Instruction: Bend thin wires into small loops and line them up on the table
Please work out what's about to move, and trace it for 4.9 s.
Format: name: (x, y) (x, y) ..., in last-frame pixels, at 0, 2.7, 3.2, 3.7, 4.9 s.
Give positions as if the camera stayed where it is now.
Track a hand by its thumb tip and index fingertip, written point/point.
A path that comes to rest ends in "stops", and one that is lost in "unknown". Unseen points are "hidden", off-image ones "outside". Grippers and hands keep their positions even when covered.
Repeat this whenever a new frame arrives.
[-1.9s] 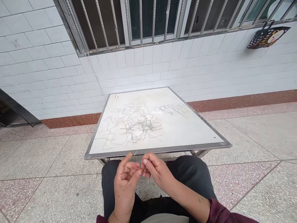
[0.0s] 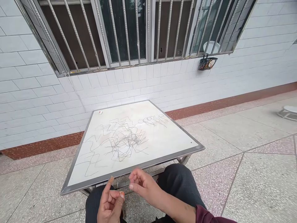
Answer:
thin wire with a rounded loop: (122, 187) (170, 125) (161, 135) (161, 140) (156, 151)
right hand: (128, 189)/(129, 181) (174, 125)/(174, 127) (173, 137)/(171, 138) (177, 143)/(174, 143) (176, 151)/(173, 152)

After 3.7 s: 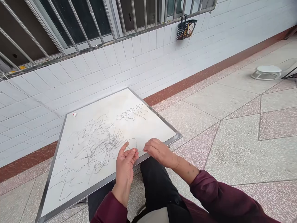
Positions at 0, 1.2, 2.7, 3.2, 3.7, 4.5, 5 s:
thin wire with a rounded loop: (135, 144) (128, 161) (150, 119) (147, 118) stops
left hand: (135, 149)/(129, 143) (123, 165)/(118, 154) unknown
right hand: (147, 151)/(144, 151) (145, 162)/(143, 163) (154, 121)/(155, 124) (151, 123)/(149, 122) (146, 171)/(143, 171) (116, 157)/(115, 156) (121, 150)/(120, 150)

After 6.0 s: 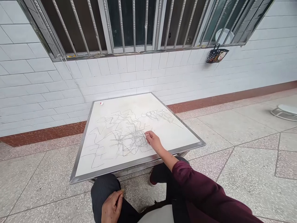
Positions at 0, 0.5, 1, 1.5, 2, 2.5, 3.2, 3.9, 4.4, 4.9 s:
tangled pile of thin wires: (133, 141) (130, 141) (133, 141) (131, 140) (134, 140) (134, 140) (134, 140) (132, 141) (114, 134) (110, 137)
right hand: (146, 134)/(145, 135) (137, 130)/(137, 131) (135, 141)/(133, 143) (139, 141)/(136, 142) (148, 153)/(147, 153) (142, 154)/(140, 154) (134, 149)/(134, 151) (139, 145)/(147, 136) (116, 140)/(123, 132) (131, 146)/(128, 145)

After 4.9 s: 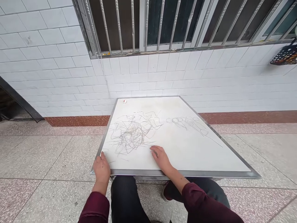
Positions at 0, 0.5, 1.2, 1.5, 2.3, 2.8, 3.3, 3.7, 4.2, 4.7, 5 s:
thin dark wire: (114, 161) (114, 161) (114, 161) (112, 163) (147, 178) (155, 176) (157, 183) (154, 192) (162, 206) (164, 210) (164, 222)
left hand: (101, 160)/(102, 153) (103, 161)/(103, 155) (106, 170)/(110, 159) (106, 169)/(104, 157) (135, 182)/(132, 168) (145, 190)/(145, 179) (141, 194)/(143, 190) (149, 198)/(153, 203) (161, 214)/outside (165, 221)/outside outside
right hand: (152, 151)/(149, 148) (153, 155)/(150, 155) (153, 156)/(150, 157) (151, 159)/(148, 158) (159, 184)/(155, 183) (166, 186)/(162, 186) (158, 190)/(152, 188) (162, 199)/(150, 186) (166, 200)/(151, 195) outside/(151, 208) outside/(152, 210)

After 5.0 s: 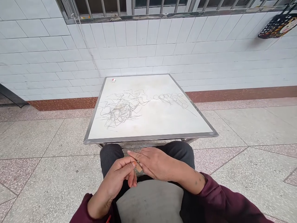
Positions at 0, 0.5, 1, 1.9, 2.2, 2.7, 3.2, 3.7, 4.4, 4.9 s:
thin dark wire: (137, 161) (135, 164) (134, 162) (131, 155) (133, 157) (133, 158) (135, 159) (135, 150) (133, 153) (136, 153)
left hand: (137, 161)/(138, 172) (135, 162)/(136, 171) (134, 162)/(133, 172) (127, 152)/(130, 143) (133, 155)/(134, 144) (133, 150)/(133, 142) (134, 147)/(136, 142) (128, 147)/(125, 139) (131, 147)/(131, 140) (125, 144)/(128, 134)
right hand: (140, 166)/(129, 154) (138, 163)/(137, 156) (138, 160)/(135, 161) (137, 158)/(136, 160) (135, 161)/(133, 161) (135, 161)/(131, 157) (135, 160)/(133, 163) (137, 148)/(138, 151) (136, 157)/(135, 159) (136, 153)/(137, 154)

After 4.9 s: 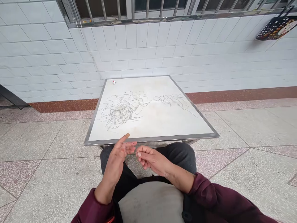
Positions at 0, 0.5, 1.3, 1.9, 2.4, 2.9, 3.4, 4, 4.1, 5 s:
thin dark wire: (137, 154) (137, 156) (136, 156) (131, 150) (130, 155) (128, 153) (128, 153) (134, 153) (136, 155) (139, 163)
left hand: (126, 146)/(129, 136) (136, 155)/(133, 142) (135, 156)/(131, 144) (131, 153)/(125, 142) (130, 152)/(125, 142) (130, 153)/(124, 143) (130, 153)/(125, 144) (139, 158)/(131, 144) (140, 159)/(132, 145) (141, 162)/(137, 148)
right hand: (137, 154)/(138, 156) (139, 158)/(137, 160) (136, 158)/(136, 161) (134, 161)/(135, 161) (134, 159)/(134, 161) (135, 159)/(134, 161) (136, 157)/(135, 163) (138, 155)/(136, 148) (139, 154)/(136, 149) (142, 155)/(134, 152)

